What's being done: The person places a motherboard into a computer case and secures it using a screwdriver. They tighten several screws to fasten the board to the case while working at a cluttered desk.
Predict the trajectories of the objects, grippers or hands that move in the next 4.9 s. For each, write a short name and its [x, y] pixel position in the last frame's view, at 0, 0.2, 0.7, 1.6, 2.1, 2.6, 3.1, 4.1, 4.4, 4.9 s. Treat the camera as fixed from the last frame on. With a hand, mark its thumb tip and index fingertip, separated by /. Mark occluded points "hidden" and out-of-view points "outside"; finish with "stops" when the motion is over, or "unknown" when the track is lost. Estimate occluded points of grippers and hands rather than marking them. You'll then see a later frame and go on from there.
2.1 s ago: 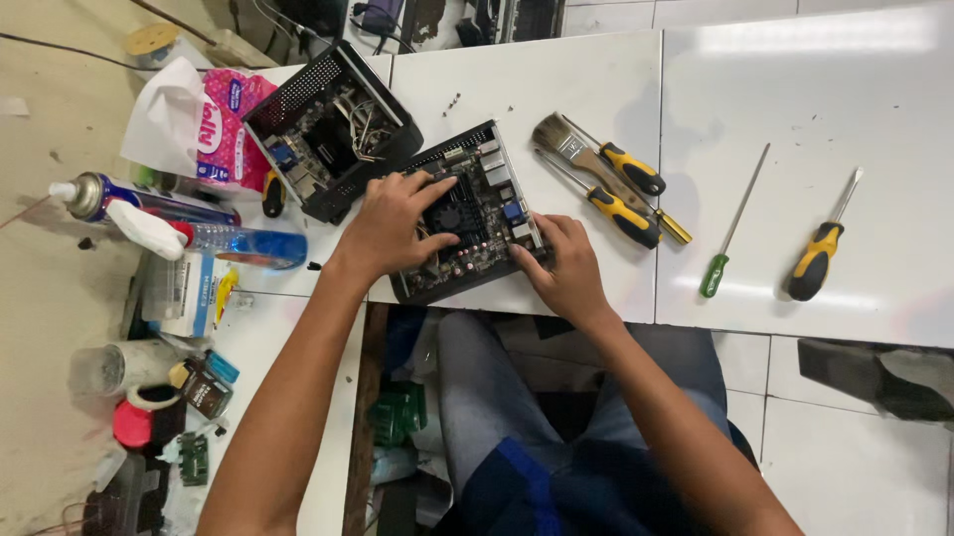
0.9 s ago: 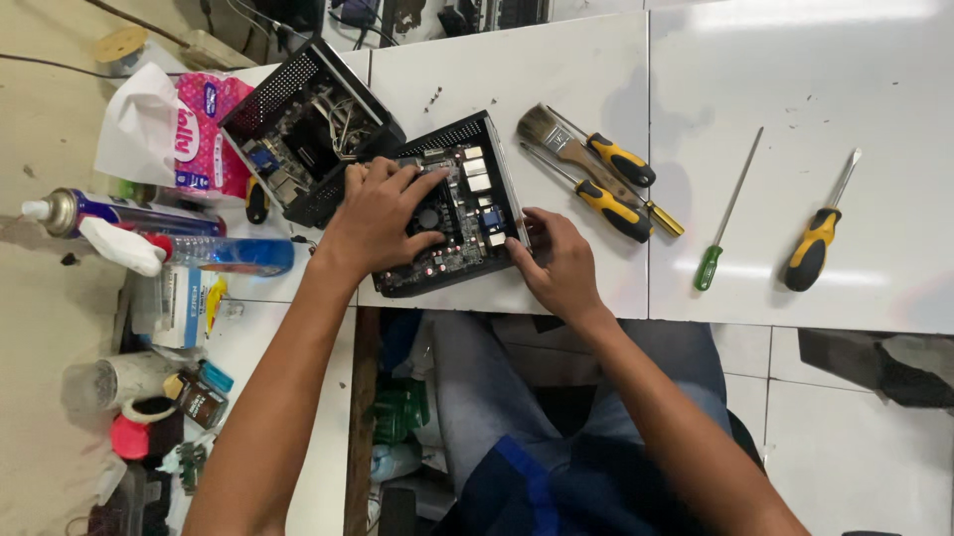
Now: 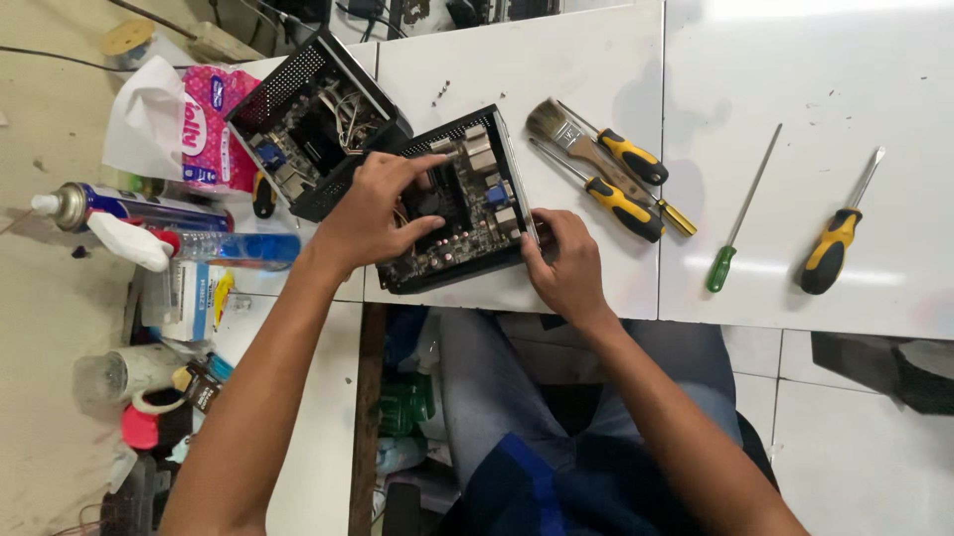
motherboard with black cooling fan: [455, 205] [457, 206] [453, 210] [473, 204] [482, 198] [488, 198] [476, 197] [455, 180] [442, 196] [453, 194]
black mini computer case: [450, 203] [453, 204] [450, 201] [471, 202] [468, 204] [469, 201] [469, 210] [453, 205] [437, 201] [434, 201]
left hand: [439, 226]/[440, 160] [448, 225]/[453, 167] [446, 230]/[450, 181] [483, 224]/[493, 165] [500, 217]/[464, 166] [505, 218]/[475, 162] [491, 223]/[461, 163] [465, 202]/[441, 137] [453, 220]/[435, 155] [465, 229]/[454, 153]
right hand: [524, 232]/[532, 212] [527, 233]/[531, 215] [532, 231]/[535, 212] [556, 229]/[556, 212] [557, 234]/[549, 221] [559, 232]/[555, 219] [554, 233]/[550, 222] [558, 225]/[549, 217] [550, 224]/[541, 208] [521, 218]/[519, 197]

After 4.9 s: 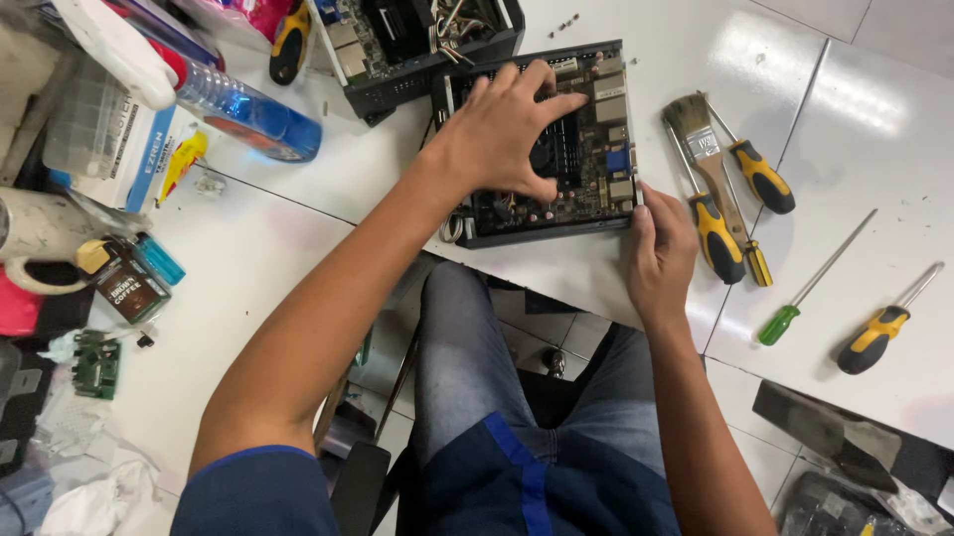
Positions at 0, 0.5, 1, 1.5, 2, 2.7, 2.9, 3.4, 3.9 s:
left hand: [553, 191]/[579, 98] [546, 185]/[579, 103] [546, 190]/[567, 91] [545, 177]/[588, 83] [554, 189]/[569, 87] [562, 183]/[573, 90] [567, 187]/[587, 95] [571, 180]/[590, 98] [625, 129]/[593, 89]
right hand: [641, 206]/[637, 180] [648, 205]/[641, 184] [648, 209]/[640, 188] [646, 208]/[639, 188] [646, 209]/[639, 189] [646, 207]/[647, 182] [637, 212]/[642, 174] [642, 211]/[642, 172] [661, 216]/[642, 187]

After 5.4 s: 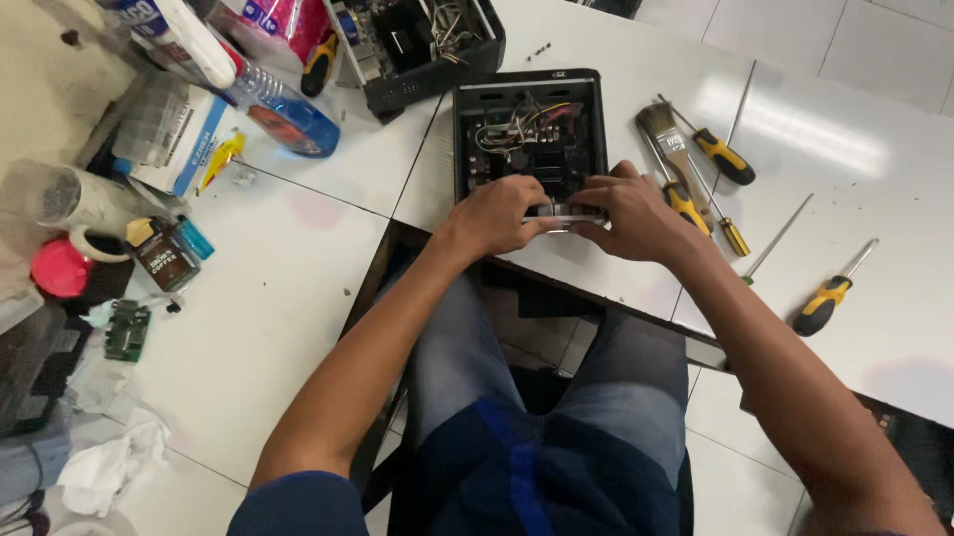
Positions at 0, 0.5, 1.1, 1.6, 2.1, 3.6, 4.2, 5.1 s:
left hand: [561, 224]/[550, 207] [561, 225]/[549, 207] [522, 198]/[506, 208] [521, 184]/[508, 206] [525, 180]/[507, 200] [496, 216]/[512, 182] [491, 208]/[497, 177] [550, 156]/[553, 116]
right hand: [571, 232]/[569, 207] [567, 238]/[565, 204] [533, 194]/[550, 202] [536, 179]/[546, 202] [534, 176]/[548, 198] [522, 187]/[541, 202] [495, 180]/[510, 199] [601, 156]/[604, 135]

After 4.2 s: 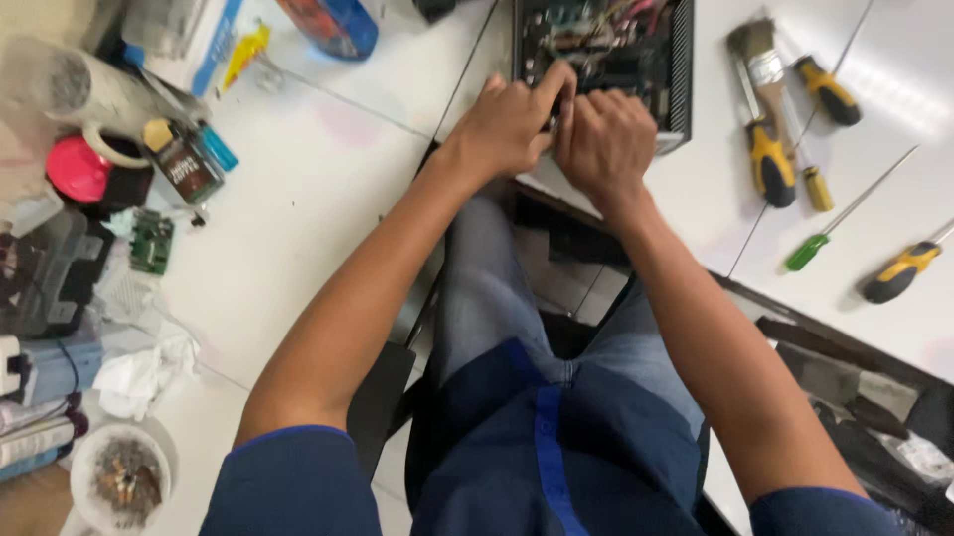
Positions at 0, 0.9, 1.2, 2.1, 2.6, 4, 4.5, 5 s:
motherboard with black cooling fan: [599, 63] [603, 62] [603, 74] [619, 63] [603, 124] stops
black mini computer case: [602, 63] [605, 49] [606, 56] [599, 111] stops
left hand: [550, 134]/[564, 96] [627, 75]/[639, 24] [589, 143]/[603, 112] [631, 88]/[631, 76] [589, 174]/[629, 122] [595, 164]/[620, 128] [591, 159]/[622, 128] [597, 156]/[623, 127]
right hand: [564, 98]/[575, 124] [687, 80]/[695, 52] [698, 77]/[699, 47] [683, 73]/[668, 57] [684, 53]/[688, 38] [692, 53]/[688, 43] stops

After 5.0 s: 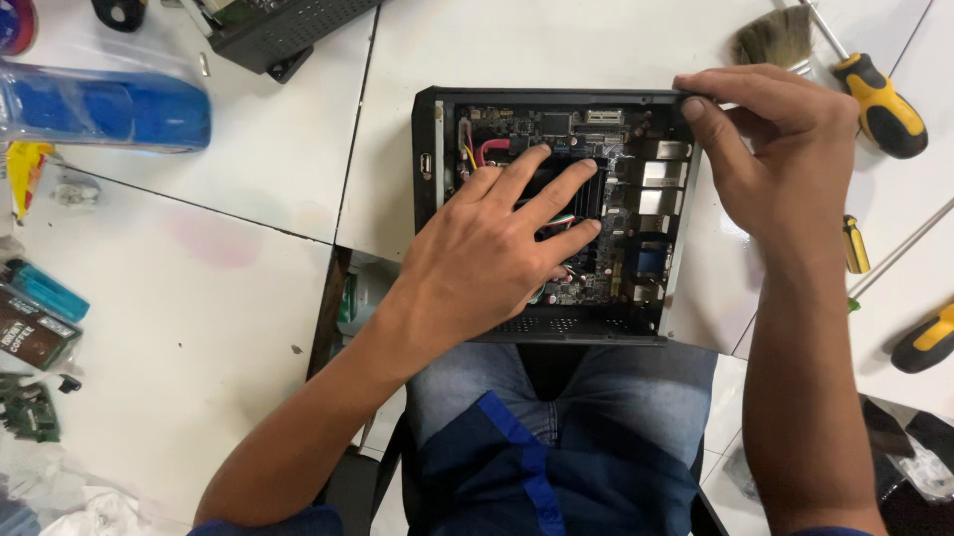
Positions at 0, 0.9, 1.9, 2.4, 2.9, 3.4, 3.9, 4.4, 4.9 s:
long yellow and black screwdriver: [822, 238] [822, 238] [822, 238] [822, 238] [822, 238] [802, 211] [789, 193] [815, 369] [807, 371]
small screw: hidden hidden outside outside [673, 293] [666, 280] [624, 259] [632, 384] [632, 403]
left hand: [558, 258]/[591, 222] [568, 255]/[594, 217] [571, 267]/[596, 225] [559, 249]/[573, 203] [683, 329]/[690, 313] [666, 280]/[663, 271] [632, 277]/[610, 247] [637, 408]/[613, 382] [636, 429]/[617, 401]
right hand: [684, 95]/[681, 81] [690, 85]/[687, 73] outside outside [664, 274]/[652, 286] [799, 236]/[827, 205] [813, 238]/[845, 212] [895, 416]/[927, 400] [890, 421]/[920, 407]

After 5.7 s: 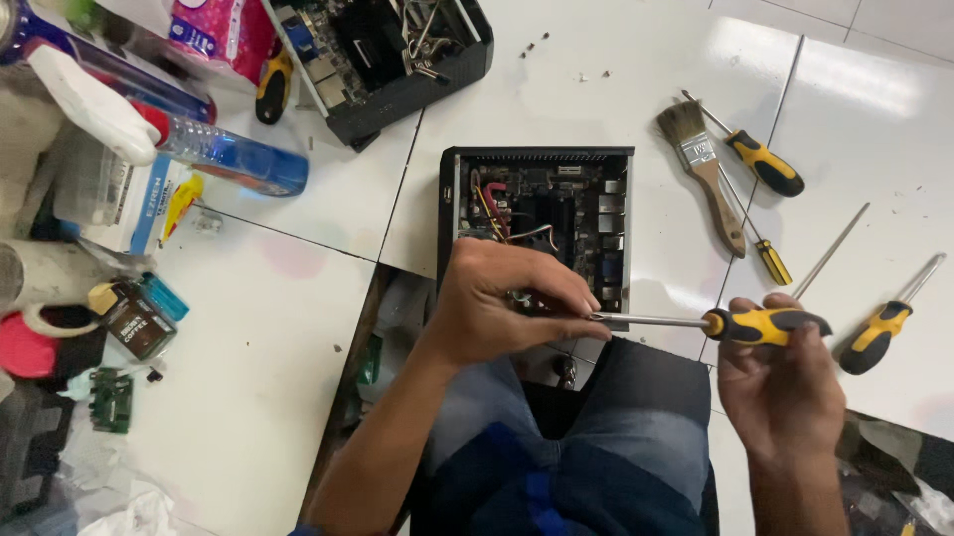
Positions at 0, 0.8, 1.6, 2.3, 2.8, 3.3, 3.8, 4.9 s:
long yellow and black screwdriver: [718, 323] [701, 273] [681, 278] [652, 280] [640, 307] [625, 295] stops
small screw: [598, 316] [615, 284] hidden hidden hidden hidden hidden hidden
left hand: [606, 342]/[586, 316] [580, 279]/[572, 238] [547, 270]/[560, 253] stops
right hand: [804, 332]/[770, 300] [779, 291]/[753, 274] [767, 327]/[754, 290] [701, 345]/[706, 288] [666, 363]/[652, 320] [667, 356]/[641, 298] [673, 345]/[653, 305] [657, 373]/[675, 314]

